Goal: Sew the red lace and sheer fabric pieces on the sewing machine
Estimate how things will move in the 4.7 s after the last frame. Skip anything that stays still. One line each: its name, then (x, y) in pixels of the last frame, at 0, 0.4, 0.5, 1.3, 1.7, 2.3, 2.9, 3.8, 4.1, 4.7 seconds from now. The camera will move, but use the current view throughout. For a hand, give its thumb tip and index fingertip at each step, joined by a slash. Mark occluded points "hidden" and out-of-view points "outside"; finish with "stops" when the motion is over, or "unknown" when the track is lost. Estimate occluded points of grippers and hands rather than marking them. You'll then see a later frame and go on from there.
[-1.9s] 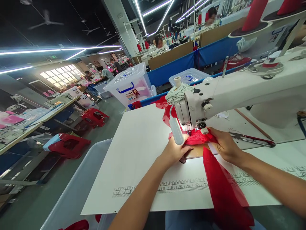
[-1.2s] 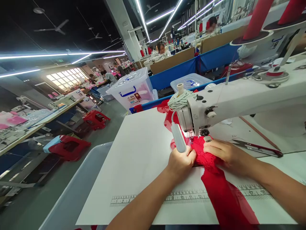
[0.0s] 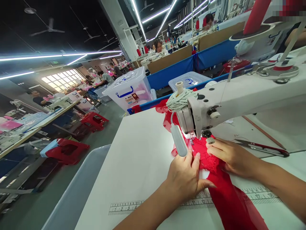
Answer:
red lace fabric piece: (204, 154) (203, 154) (203, 153) (203, 153) (202, 153) (202, 152) (197, 147) (197, 146) (202, 151) (203, 152)
left hand: (220, 192)/(198, 154) (216, 185)/(196, 151) (216, 183)/(196, 150) (216, 182)/(196, 151) (218, 186)/(196, 152) (214, 178)/(195, 149) (187, 155)/(193, 157) (196, 156)/(193, 162) (197, 160)/(192, 165) (195, 160)/(191, 167)

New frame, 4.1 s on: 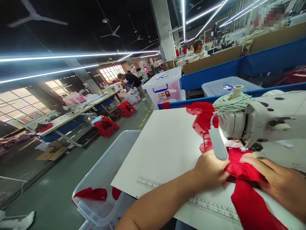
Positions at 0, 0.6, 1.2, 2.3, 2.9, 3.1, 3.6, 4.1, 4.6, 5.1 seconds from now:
red lace fabric piece: (239, 164) (240, 164) (240, 157) (242, 165) (242, 165) (242, 165) (242, 165) (241, 164) (239, 163) (238, 161)
left hand: (229, 170)/(222, 173) (226, 170)/(221, 174) (228, 160)/(222, 164) (255, 201)/(231, 170) (253, 202)/(233, 169) (252, 200)/(233, 168) (248, 194)/(231, 163) (254, 201)/(230, 163) (251, 200)/(230, 163) (238, 182)/(229, 162)
right hand: (251, 175)/(238, 160) (253, 174)/(238, 162) (267, 163)/(256, 161) (250, 173)/(251, 175) (256, 170)/(252, 175) (264, 171)/(255, 176) (266, 172)/(249, 171) (266, 172)/(247, 170) (263, 170)/(247, 169) (251, 167)/(242, 159)

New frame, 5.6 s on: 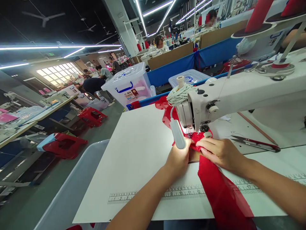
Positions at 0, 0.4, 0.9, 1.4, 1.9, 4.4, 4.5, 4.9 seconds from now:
left hand: (189, 148)/(196, 149) (191, 146)/(195, 150) (193, 151)/(196, 150) (191, 149)/(195, 151) (192, 148)/(197, 150) (206, 168)/(196, 153) (205, 166)/(196, 152) (204, 163)/(193, 148)
right hand: (203, 147)/(197, 148) (202, 147)/(200, 145) (201, 146)/(200, 148) (203, 148)/(200, 142) (209, 144)/(207, 147) unknown

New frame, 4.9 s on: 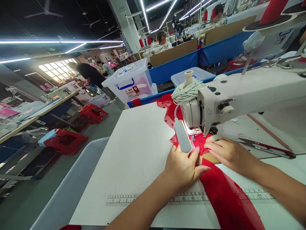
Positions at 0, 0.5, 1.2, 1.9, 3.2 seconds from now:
long red sheer fabric piece: (228, 197) (226, 195) (224, 192) (224, 186) (223, 188)
left hand: (210, 168)/(197, 150) (220, 178)/(199, 151) (218, 176)/(198, 149) (222, 183)/(200, 150) (218, 178)/(199, 149)

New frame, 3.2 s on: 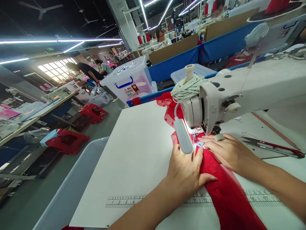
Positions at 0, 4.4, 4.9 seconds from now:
red lace fabric piece: (195, 138) (172, 125) (172, 125)
long red sheer fabric piece: (227, 190) hidden (204, 166)

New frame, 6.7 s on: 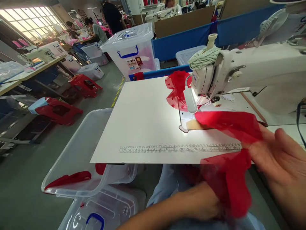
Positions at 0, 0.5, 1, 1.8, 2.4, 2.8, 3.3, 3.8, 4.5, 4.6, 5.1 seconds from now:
long red sheer fabric piece: (229, 126) (220, 140) (211, 141) (218, 140) (206, 139) (205, 138) (205, 139) (210, 138) (212, 147) (214, 144) (206, 144)
bundle of red sheer fabric: (229, 182) (209, 180) (192, 175) stops
left hand: (240, 220)/outside (190, 190)/(193, 172) (198, 140)/(191, 135) (210, 147)/(218, 140) (195, 134)/(190, 140) (197, 127)/(190, 136) (199, 122)/(201, 124) (190, 124)/(184, 131) (206, 125)/(197, 129) (202, 129)/(195, 129) (197, 131)/(199, 122)
right hand: (267, 126)/(242, 120) (237, 146)/(233, 144) (227, 140)/(225, 140) (229, 133)/(225, 135) (206, 150)/(201, 149) (203, 150)/(202, 153) (221, 117)/(208, 120) (218, 127)/(231, 132) (217, 132)/(216, 139) (222, 128)/(224, 135) (215, 133)/(202, 130)

